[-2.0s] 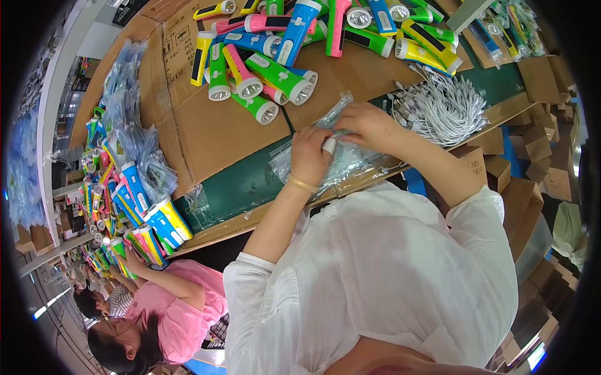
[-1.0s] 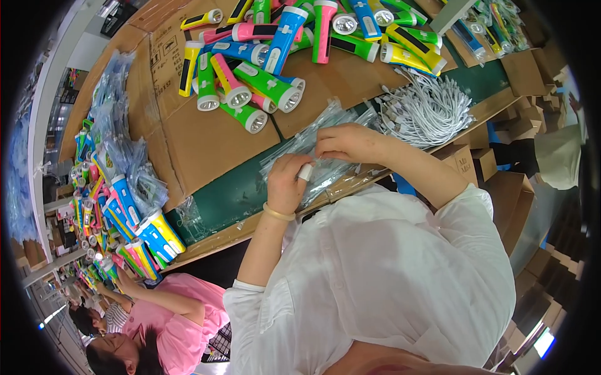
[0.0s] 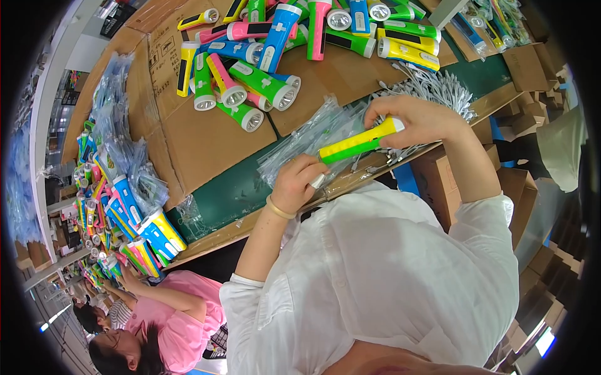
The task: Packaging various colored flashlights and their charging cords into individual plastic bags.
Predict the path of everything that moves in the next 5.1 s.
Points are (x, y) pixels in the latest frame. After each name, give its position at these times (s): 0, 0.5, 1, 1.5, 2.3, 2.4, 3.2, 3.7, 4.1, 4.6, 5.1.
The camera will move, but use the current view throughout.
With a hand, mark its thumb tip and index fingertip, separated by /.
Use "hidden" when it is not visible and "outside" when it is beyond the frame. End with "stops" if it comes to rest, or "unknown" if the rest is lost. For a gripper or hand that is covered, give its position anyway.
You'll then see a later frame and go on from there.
yellow and green flashlight: (361, 141) (328, 141) (328, 154) (326, 157) (326, 169) (325, 170) (335, 154) (330, 155) (325, 159) (305, 174) (324, 164)
clear plastic bag: (333, 167) (329, 171) (326, 176) (324, 177) (330, 180) (331, 180) (330, 162) (327, 162) (325, 162) (312, 175) (319, 167)
white charging cord: hidden hidden hidden hidden hidden hidden (408, 135) (407, 103) (341, 139) (304, 163) (324, 153)
left hand: (312, 179)/(325, 171) (308, 179)/(313, 172) (311, 177)/(310, 171) (318, 169)/(299, 146) (316, 187)/(308, 180) (317, 187)/(309, 181) (297, 173)/(294, 167) (303, 175)/(296, 169) (301, 177)/(294, 167) (287, 182)/(287, 175) (276, 180)/(274, 177)
right hand: (387, 148)/(367, 124) (339, 159)/(328, 138) (349, 157)/(336, 140) (345, 169)/(317, 144) (347, 166)/(331, 155) (348, 166)/(334, 158) (411, 139)/(412, 135) (451, 104)/(448, 115) (353, 139)/(366, 140) (309, 175)/(306, 166) (355, 140)/(358, 133)

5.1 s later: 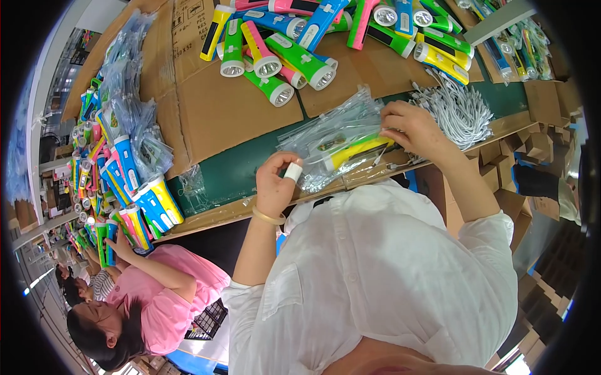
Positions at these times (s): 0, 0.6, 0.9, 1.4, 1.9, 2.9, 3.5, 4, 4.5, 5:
yellow and green flashlight: (355, 151) (435, 131) (544, 61) hidden hidden hidden hidden hidden hidden hidden
yellow and blue flashlight: (441, 62) (441, 62) (441, 62) (441, 62) (441, 62) (435, 57) (349, 147) (365, 145) stops
clear plastic bag: (344, 155) (424, 122) (540, 57) hidden hidden hidden hidden hidden hidden hidden
clear plastic bag: hidden hidden hidden (357, 142) (341, 159) (360, 148) (350, 168) (362, 148) stops
white charging cord: (351, 142) (435, 114) hidden hidden hidden hidden hidden hidden hidden hidden
white charging cord: hidden hidden hidden hidden hidden hidden hidden hidden (480, 72) (386, 119)
left hand: (296, 161)/(294, 157) (322, 147)/(321, 143) (334, 138)/(330, 136) (343, 148)/(346, 140) (325, 158)/(325, 149) (338, 181)/(348, 177) (321, 176)/(329, 169) (329, 158)/(330, 152) stops
right hand: (383, 134)/(387, 128) (475, 119)/(473, 119) unknown

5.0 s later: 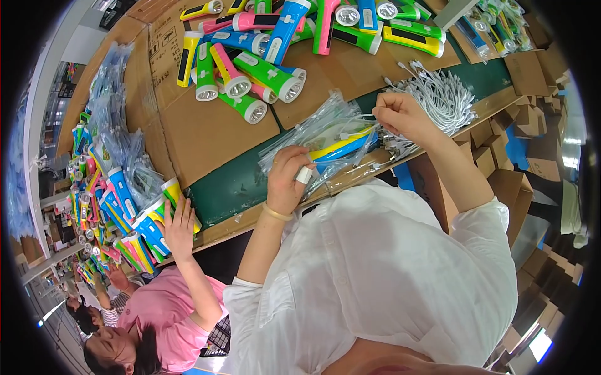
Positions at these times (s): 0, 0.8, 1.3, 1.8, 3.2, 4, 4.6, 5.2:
yellow and blue flashlight: (340, 147) (317, 175) (418, 93) hidden hidden hidden hidden hidden
green and yellow flashlight: (268, 76) (268, 76) (268, 76) (268, 76) (268, 76) (320, 90) (316, 139) (337, 145)
clear plastic bag: (337, 153) (323, 174) (413, 88) hidden hidden hidden hidden hidden
clear plastic bag: hidden hidden (331, 142) (331, 142) (319, 163) (334, 151) (330, 165) (335, 147)
left hand: (313, 167)/(309, 160) (301, 169)/(300, 165) (304, 148)/(301, 141) (319, 140)/(315, 132) (295, 166)/(295, 158) (314, 174)/(317, 167) (308, 170)/(310, 163) (299, 164)/(299, 156)
right hand: (373, 113)/(383, 120) (323, 161)/(321, 153) (459, 82)/(458, 85) unknown

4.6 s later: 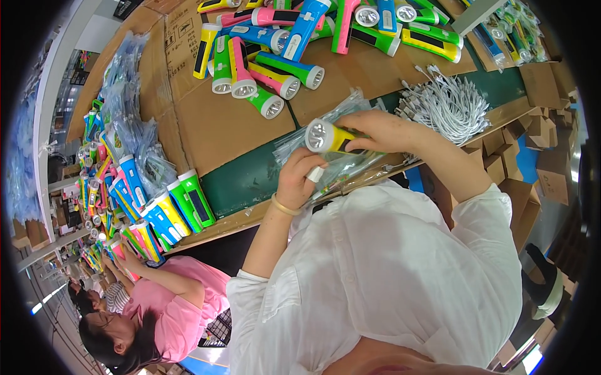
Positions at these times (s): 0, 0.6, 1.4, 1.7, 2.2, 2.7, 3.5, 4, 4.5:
green and yellow flashlight: (331, 138) (350, 145) (351, 144) (350, 143) (327, 160) (347, 150) (451, 76) hidden hidden
clear plastic bag: (343, 164) (349, 146) (348, 147) (347, 146) (327, 162) (338, 158) (447, 70) hidden hidden
white charging cord: hidden (440, 108) (385, 102) (363, 115) (317, 148) hidden hidden hidden hidden
left hand: (321, 168)/(323, 162) (313, 161)/(312, 154) (317, 160)/(315, 153) (317, 163)/(314, 156) (306, 166)/(307, 158) (298, 172)/(297, 166) (327, 165)/(326, 152) (332, 178)/(334, 168) (335, 137)/(337, 128)
right hand: (347, 149)/(336, 129) (438, 111)/(439, 106) (420, 83)/(427, 96) (381, 105)/(387, 112) (328, 162)/(323, 153) (366, 132)/(367, 126) (478, 71)/(471, 68) unknown

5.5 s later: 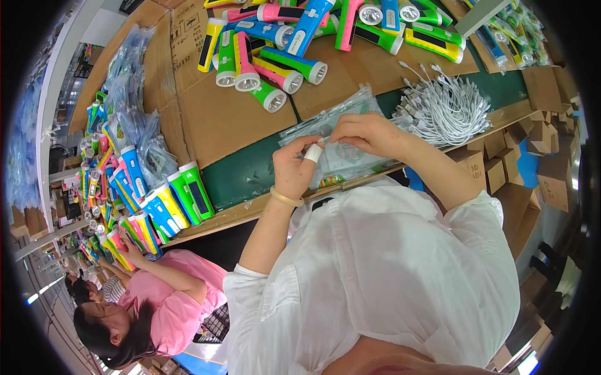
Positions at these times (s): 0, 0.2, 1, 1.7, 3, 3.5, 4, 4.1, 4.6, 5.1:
yellow and green flashlight: (434, 45) (434, 45) (433, 44) (383, 122) (361, 144) (361, 141) (360, 142) stops
clear plastic bag: (345, 153) (345, 154) (368, 149) (368, 154) (357, 149) stops
white charging cord: hidden hidden hidden hidden (436, 105) (447, 54) (441, 19) (414, 56) (418, 45) (380, 64)
left hand: (319, 147)/(318, 138) (317, 149)/(316, 141) (329, 174)/(339, 167) (329, 167)/(341, 161) (327, 160)/(326, 153) stops
right hand: (343, 143)/(331, 138) (344, 142)/(332, 138) (439, 47)/(445, 39) (405, 128)/(398, 89) (443, 104)/(445, 105) (482, 69)/(480, 62) (462, 25)/(461, 24) (434, 45)/(438, 44) (428, 43)/(427, 38) (411, 67)/(410, 71)

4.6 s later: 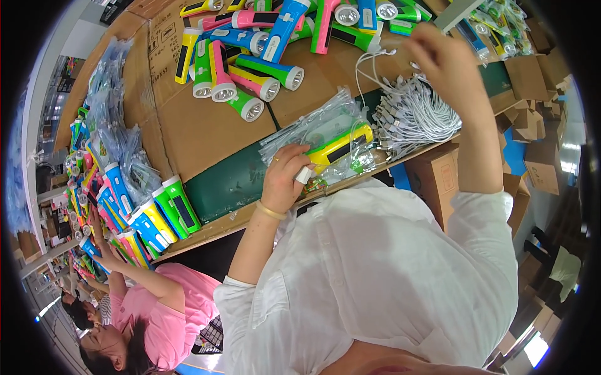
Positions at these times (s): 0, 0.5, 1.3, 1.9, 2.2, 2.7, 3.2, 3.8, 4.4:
yellow and green flashlight: (339, 146) (339, 148) (340, 148) (340, 146) (338, 147) (338, 148) (327, 158) (317, 166) (336, 154)
clear plastic bag: (337, 152) (337, 154) (337, 153) (337, 151) (336, 152) (336, 153) (327, 160) (320, 168) (328, 160)
white charging cord: (399, 45) (359, 69) (346, 102) (338, 107) (361, 86) (338, 108) (317, 140) hidden hidden
left hand: (310, 166)/(307, 161) (312, 167)/(308, 161) (310, 169)/(307, 163) (311, 168)/(307, 163) (311, 169)/(307, 163) (312, 168)/(307, 163) (300, 166)/(295, 162) (299, 169)/(299, 162) (291, 179)/(291, 176)
right hand: (409, 42)/(408, 38) (392, 71)/(390, 74) (371, 105)/(374, 106) (364, 110)/(367, 113) (387, 97)/(386, 97) (361, 114)/(362, 115) (336, 137)/(340, 132) (310, 176)/(305, 159) (353, 137)/(355, 129)

